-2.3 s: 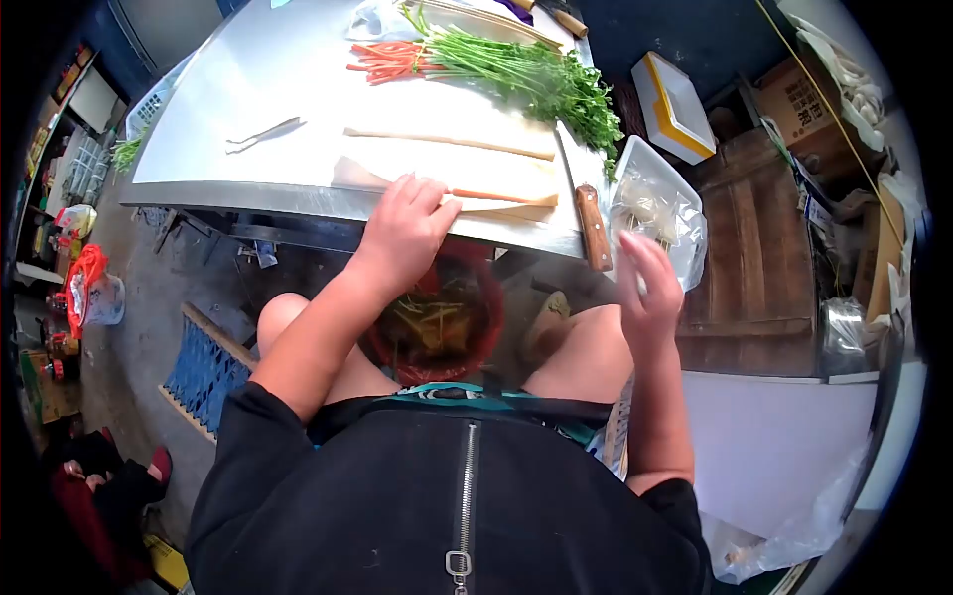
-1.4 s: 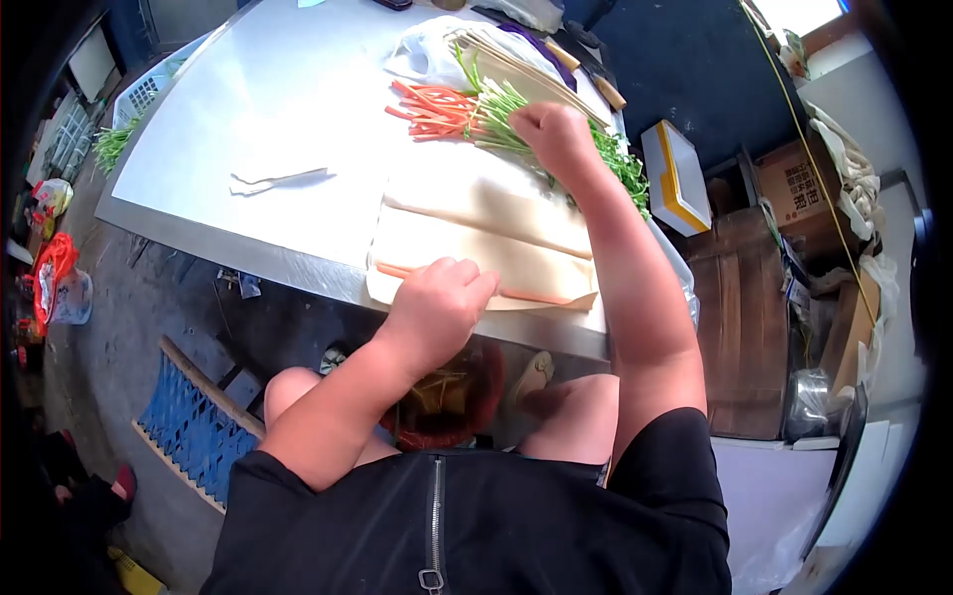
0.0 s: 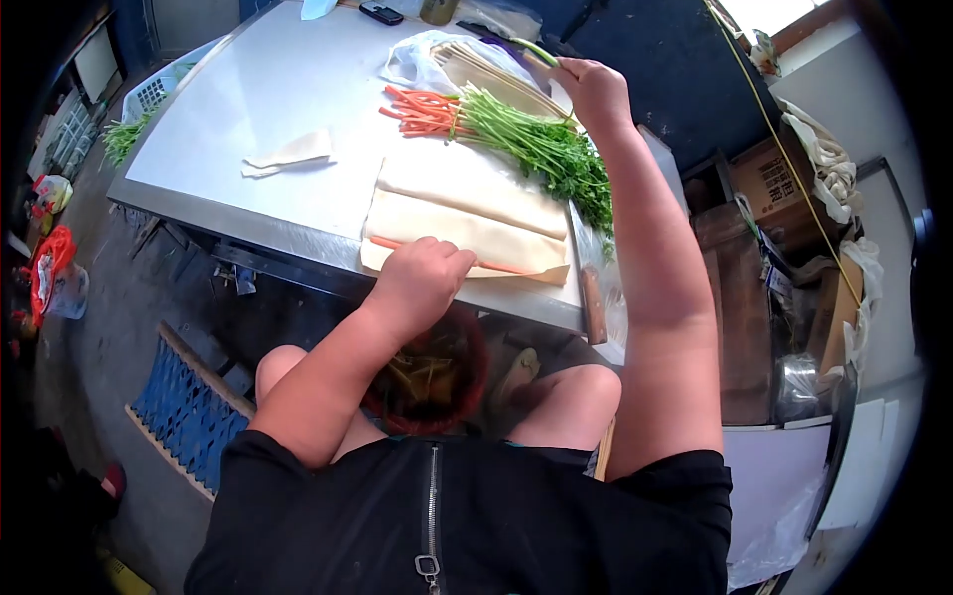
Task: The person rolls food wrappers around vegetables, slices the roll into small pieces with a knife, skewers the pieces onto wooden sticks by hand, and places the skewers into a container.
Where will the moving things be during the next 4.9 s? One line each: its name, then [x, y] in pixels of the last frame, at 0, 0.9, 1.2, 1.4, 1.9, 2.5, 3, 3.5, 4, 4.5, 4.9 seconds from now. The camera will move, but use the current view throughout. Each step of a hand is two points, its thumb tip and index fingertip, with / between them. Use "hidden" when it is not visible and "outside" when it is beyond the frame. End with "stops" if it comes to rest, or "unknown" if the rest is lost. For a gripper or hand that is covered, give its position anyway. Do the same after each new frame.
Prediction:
pale tofu skin wrapper: [469, 220] [451, 228] [472, 232] [476, 236] [477, 236] [466, 231] [480, 237] stops
long green stalk: [548, 59] [484, 251] [480, 263] [482, 269] [481, 268] [473, 257] [463, 256] stops
short green stalk piece: hidden hidden hidden hidden hidden hidden [588, 216] [570, 240] [549, 240] [533, 261] [528, 269]
right hand: [551, 65]/[560, 58] [522, 222]/[512, 224] [533, 241]/[542, 228] [542, 257]/[563, 235] [507, 284]/[511, 280] [500, 263]/[503, 261] [574, 222]/[578, 219] [566, 234]/[567, 229] [582, 223]/[577, 216] [559, 266]/[555, 257] [555, 274]/[552, 266]

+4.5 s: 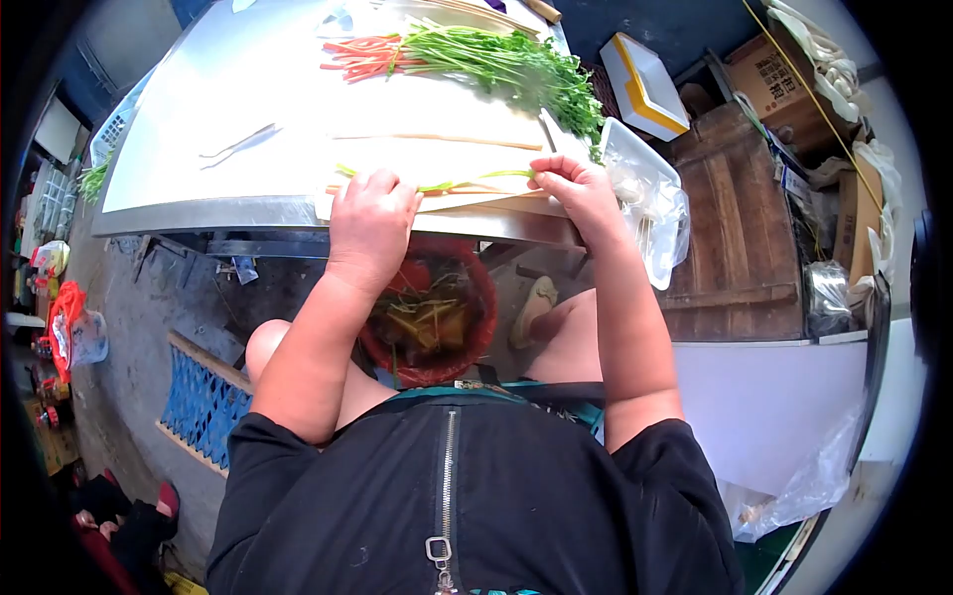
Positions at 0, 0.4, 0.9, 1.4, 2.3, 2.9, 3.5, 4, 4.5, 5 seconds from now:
pale tofu skin wrapper: [436, 158] [439, 158] [436, 155] [429, 151] [404, 165] [417, 155] [432, 157] [443, 160] [432, 159] [446, 159]
long green stalk: [424, 187] [425, 187] [425, 189] [425, 189] [399, 191] hidden hidden [433, 187] stops
cilantro sprig: hidden hidden [519, 72] [529, 51] [448, 120] [462, 149] [452, 185] [438, 184] [429, 186] [442, 184]
orange carrot strip: [444, 193] [447, 194] [440, 194] [433, 194] [421, 198] hidden hidden [438, 193] [438, 193] hidden
left hand: [416, 198]/[413, 189] [416, 199]/[413, 189] [414, 201]/[413, 193] [413, 202]/[413, 190] [407, 220]/[404, 207] [428, 221]/[408, 171] unknown
right hand: [536, 176]/[531, 168] [535, 186]/[530, 179] [516, 79]/[517, 79] [533, 63]/[532, 63] [433, 129]/[433, 116] [440, 158]/[442, 150] [550, 163]/[548, 156] [555, 175]/[554, 176] [476, 167]/[475, 155] [472, 205]/[468, 180]

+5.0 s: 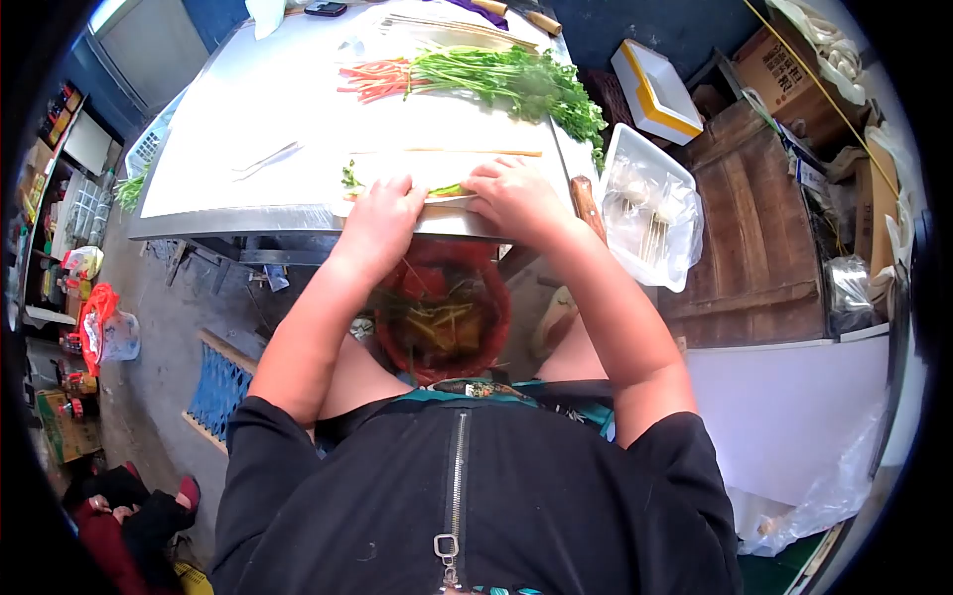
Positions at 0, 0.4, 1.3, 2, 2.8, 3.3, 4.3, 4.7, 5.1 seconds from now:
pale tofu skin wrapper: [447, 168] [444, 171] [446, 173] [447, 171] [449, 186] [453, 185] [456, 174] [457, 165] [458, 147]
left hand: [413, 206]/[422, 185] [415, 191]/[413, 186] [415, 192]/[415, 186] [410, 175]/[406, 169] [405, 192]/[404, 181] [405, 194]/[401, 186] [397, 175]/[396, 164] [425, 195]/[396, 144] [417, 161]/[417, 127]
right hand: [472, 209]/[469, 186] [472, 201]/[470, 188] [473, 190]/[470, 179] [488, 179]/[481, 171] [495, 197]/[495, 186] [502, 203]/[502, 188] [519, 178]/[516, 171] [487, 200]/[514, 147] [493, 160]/[494, 125]

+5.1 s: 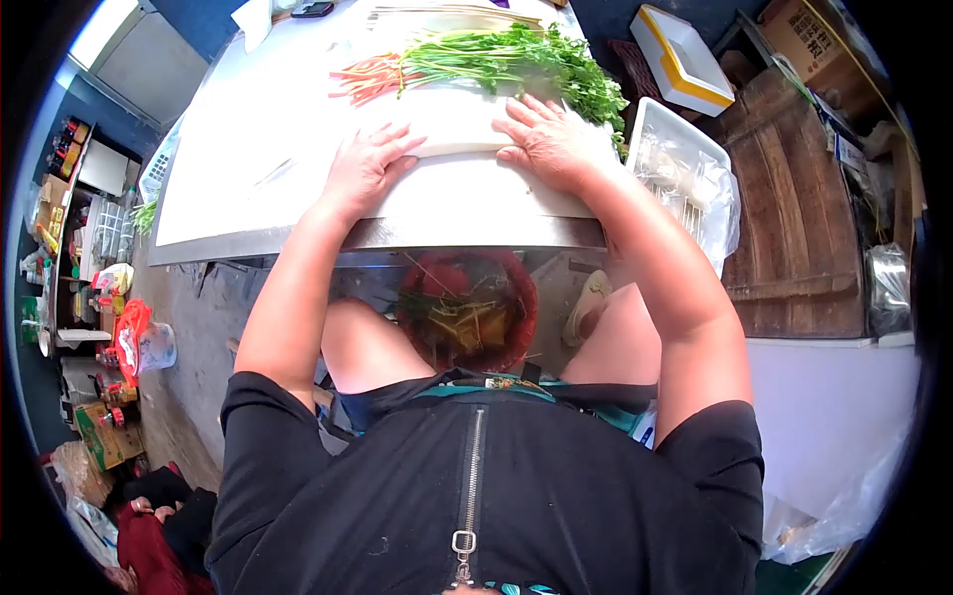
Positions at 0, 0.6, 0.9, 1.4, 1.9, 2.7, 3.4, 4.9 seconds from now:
pale tofu skin wrapper: [459, 144] [453, 157] [447, 161] [446, 163] [442, 163] [449, 162] [459, 163] [448, 168]
wooden-handled knife: [591, 176] [585, 166] [590, 190] [486, 225] [464, 229] [495, 265] [537, 221] [578, 212]
left hand: [415, 165]/[412, 128] [452, 180]/[446, 144] [453, 179]/[448, 147] [451, 178]/[447, 149] [446, 176]/[447, 145] [448, 176]/[466, 153] [447, 177]/[464, 149] [514, 171]/[536, 145]
right hand: [499, 156]/[498, 115] [561, 175]/[586, 134] [590, 214]/[605, 186] [493, 233]/[495, 190] [470, 235]/[469, 189] [503, 273]/[495, 226] [532, 222]/[529, 179] [582, 221]/[564, 183]

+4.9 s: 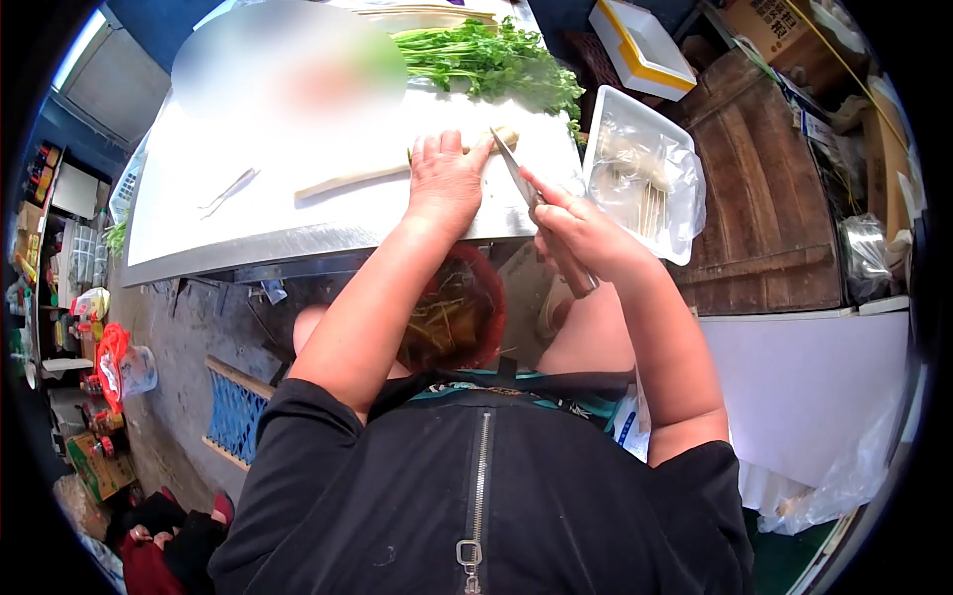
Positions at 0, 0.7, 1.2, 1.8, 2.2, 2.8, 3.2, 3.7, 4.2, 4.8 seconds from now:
pale tofu skin wrapper: [402, 167] [408, 162] [395, 164] [393, 169] [370, 176] [362, 174] [357, 176] [362, 174] [337, 184] [357, 171]
wooden-handled knife: [533, 201] [493, 190] [457, 211] [447, 174] [348, 242] [335, 226] [360, 241] [377, 234] [343, 222] [305, 247]
left hand: [469, 165]/[491, 138] [437, 176]/[401, 102] [423, 175]/[429, 143] [404, 178]/[395, 129] [266, 180]/[248, 151] [339, 192]/[342, 170] [338, 192]/[340, 170] [367, 187]/[370, 160] [328, 210]/[284, 144] [317, 202]/[315, 174]
right hand: [539, 210]/[520, 174] [495, 199]/[486, 153] [463, 215]/[456, 176] [449, 185]/[446, 142] [366, 246]/[367, 195] [354, 226]/[359, 182] [373, 238]/[377, 181] [391, 232]/[392, 187] [361, 222]/[366, 171] [325, 246]/[333, 200]

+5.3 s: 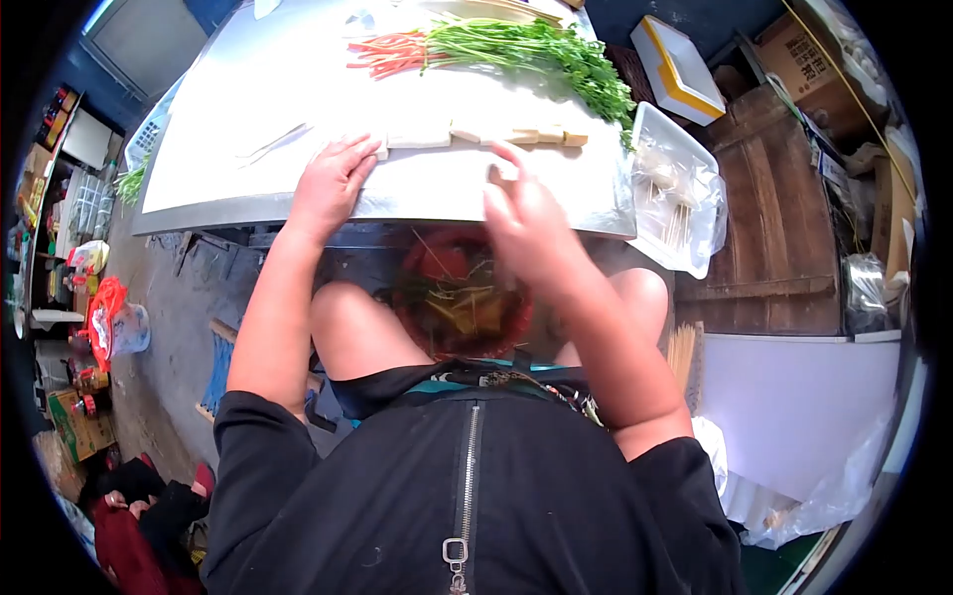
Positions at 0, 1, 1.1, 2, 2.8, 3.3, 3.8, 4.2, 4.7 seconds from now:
wooden-handled knife: [497, 186] [631, 161] stops
small tofu roll piece: [575, 138] [589, 108] [589, 116] [587, 191] [586, 192] [577, 214] [588, 194] [588, 181] hidden
left hand: [374, 163]/[378, 143] [471, 177]/[480, 140] [490, 176]/[502, 142] [574, 200]/[569, 189] [573, 190]/[563, 182] [564, 220]/[564, 200] [577, 197]/[578, 185] [580, 194]/[577, 179] [563, 212]/[555, 200]
right hand: [493, 190]/[504, 152] [594, 109]/[597, 106] [592, 116]/[600, 115] [589, 202]/[594, 194] [593, 202]/[599, 168] [585, 221]/[588, 215] [596, 200]/[598, 194] [597, 190]/[596, 186] [582, 216]/[586, 208]

